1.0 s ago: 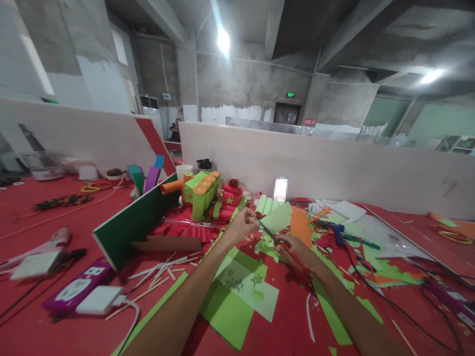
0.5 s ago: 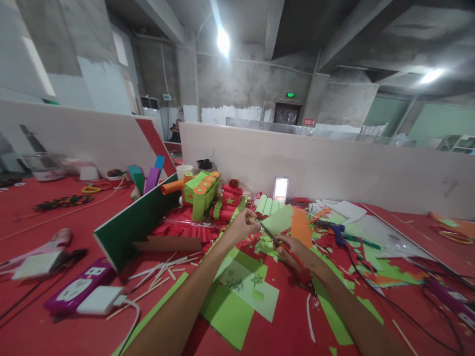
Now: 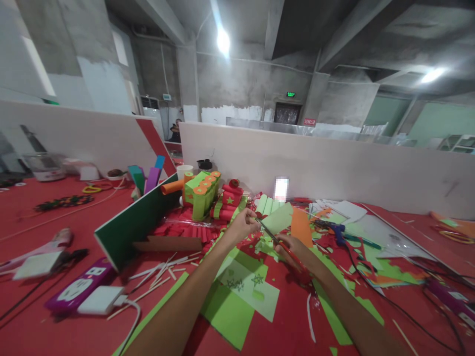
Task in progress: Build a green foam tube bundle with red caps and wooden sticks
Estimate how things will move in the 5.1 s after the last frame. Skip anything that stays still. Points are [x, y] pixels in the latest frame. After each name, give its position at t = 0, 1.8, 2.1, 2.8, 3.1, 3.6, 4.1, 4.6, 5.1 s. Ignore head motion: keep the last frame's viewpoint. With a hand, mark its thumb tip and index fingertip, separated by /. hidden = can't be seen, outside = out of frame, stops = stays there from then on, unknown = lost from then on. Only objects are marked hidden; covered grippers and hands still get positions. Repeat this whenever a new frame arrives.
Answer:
red-handled scissors: [279, 243] [277, 242] [278, 242] [279, 241] [282, 237] [286, 230] [288, 230] [290, 226] [280, 231]
small pale green foam cutout: [260, 223] [262, 222] [262, 222] [261, 223] [262, 225] [273, 236] [274, 236] [276, 235] [266, 221]
left hand: [262, 226]/[255, 218] [264, 226]/[256, 215] [264, 227]/[256, 215] [266, 230]/[257, 218] [267, 233]/[258, 220] [274, 238]/[271, 238] [277, 243]/[270, 238] [276, 237]/[271, 240] [263, 216]/[259, 221]
right hand: [273, 249]/[276, 250] [274, 242]/[271, 247] [272, 244]/[276, 249] [275, 241]/[275, 249] [277, 238]/[279, 247] [275, 240]/[278, 235] [277, 239]/[280, 231] [279, 235]/[282, 228] [277, 240]/[276, 240]

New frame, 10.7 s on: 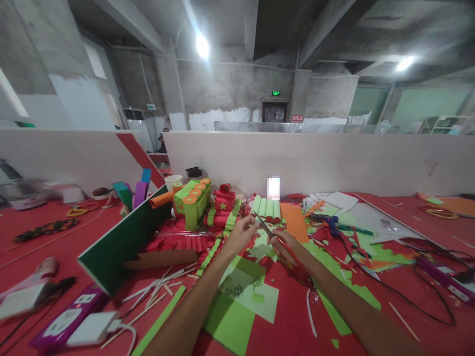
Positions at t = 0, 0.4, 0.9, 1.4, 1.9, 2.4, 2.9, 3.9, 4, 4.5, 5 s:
red-handled scissors: [273, 236] [273, 238] [273, 238] [273, 236] [275, 232] [280, 230] [278, 229] [279, 228] [279, 228] [276, 228] [275, 227]
small pale green foam cutout: [259, 222] [259, 225] [259, 225] [260, 225] [262, 228] [267, 242] [267, 243] [268, 241] [268, 241] [264, 230] [257, 220]
left hand: [262, 223]/[257, 231] [262, 223]/[261, 231] [261, 223]/[262, 231] [262, 224]/[263, 232] [263, 227]/[264, 235] [271, 242]/[268, 252] [270, 245]/[266, 251] [270, 240]/[267, 245] [270, 240]/[267, 245] [265, 230]/[263, 236] [256, 220]/[256, 228]
right hand: [270, 240]/[271, 247] [270, 242]/[271, 247] [272, 240]/[268, 245] [270, 242]/[271, 247] [270, 238]/[270, 240] [270, 241]/[273, 231] [270, 245]/[272, 234] [270, 242]/[272, 230] [270, 242]/[272, 230] [269, 245]/[270, 233] [272, 237]/[270, 234]

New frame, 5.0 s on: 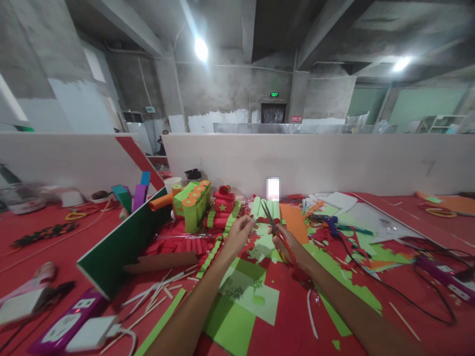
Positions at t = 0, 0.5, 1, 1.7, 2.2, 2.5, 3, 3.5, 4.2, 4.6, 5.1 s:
red-handled scissors: [275, 228] [272, 238] stops
right hand: [271, 238]/[270, 235] [267, 246]/[268, 245] [267, 246]/[269, 247] stops

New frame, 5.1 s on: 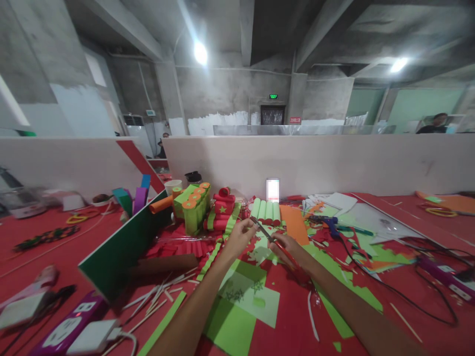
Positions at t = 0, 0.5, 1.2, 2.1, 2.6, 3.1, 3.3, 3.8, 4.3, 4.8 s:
small pale green foam cutout: [258, 226] [258, 227] [259, 228] [260, 232] [266, 242] [266, 237] [266, 236] [266, 236] [265, 234] [258, 226]
left hand: [259, 226]/[255, 233] [259, 226]/[259, 233] [261, 228]/[259, 236] [258, 232]/[263, 239] [268, 243]/[264, 253] [268, 241]/[265, 246] [268, 240]/[266, 244] [269, 242]/[266, 246] [267, 237]/[265, 243] [259, 228]/[257, 233]

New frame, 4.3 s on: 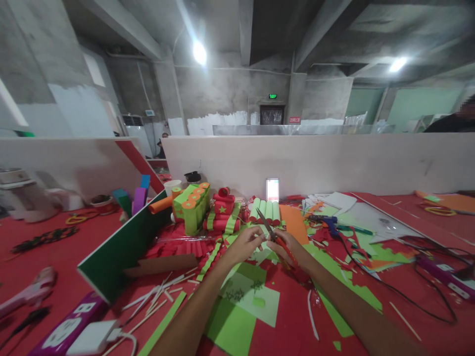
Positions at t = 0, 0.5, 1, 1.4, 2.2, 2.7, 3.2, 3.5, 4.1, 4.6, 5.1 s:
red-handled scissors: [274, 237] [272, 240] [272, 240] [272, 240] [272, 240] [280, 241] [288, 249] [289, 250] [291, 251] stops
small pale green foam cutout: [265, 234] [258, 226] [257, 226] [256, 226] [257, 226] [259, 230] [261, 237] [269, 243] [272, 239] [270, 243] [262, 242]
left hand: [267, 237]/[265, 243] [259, 228]/[257, 234] [257, 228]/[256, 235] [255, 228]/[254, 233] [257, 228]/[255, 234] [259, 228]/[255, 235] [265, 240]/[261, 244] [268, 246]/[266, 250] [273, 247]/[275, 245] [269, 243]/[270, 245] [265, 240]/[266, 244]
right hand: [268, 246]/[270, 244] [267, 248]/[270, 249] [267, 248]/[271, 251] [268, 246]/[271, 249] [268, 247]/[272, 250] [273, 245]/[275, 242] [297, 255]/[288, 248] [273, 249]/[269, 242] [273, 248]/[272, 236] [277, 237]/[274, 227] [274, 216]/[272, 213]

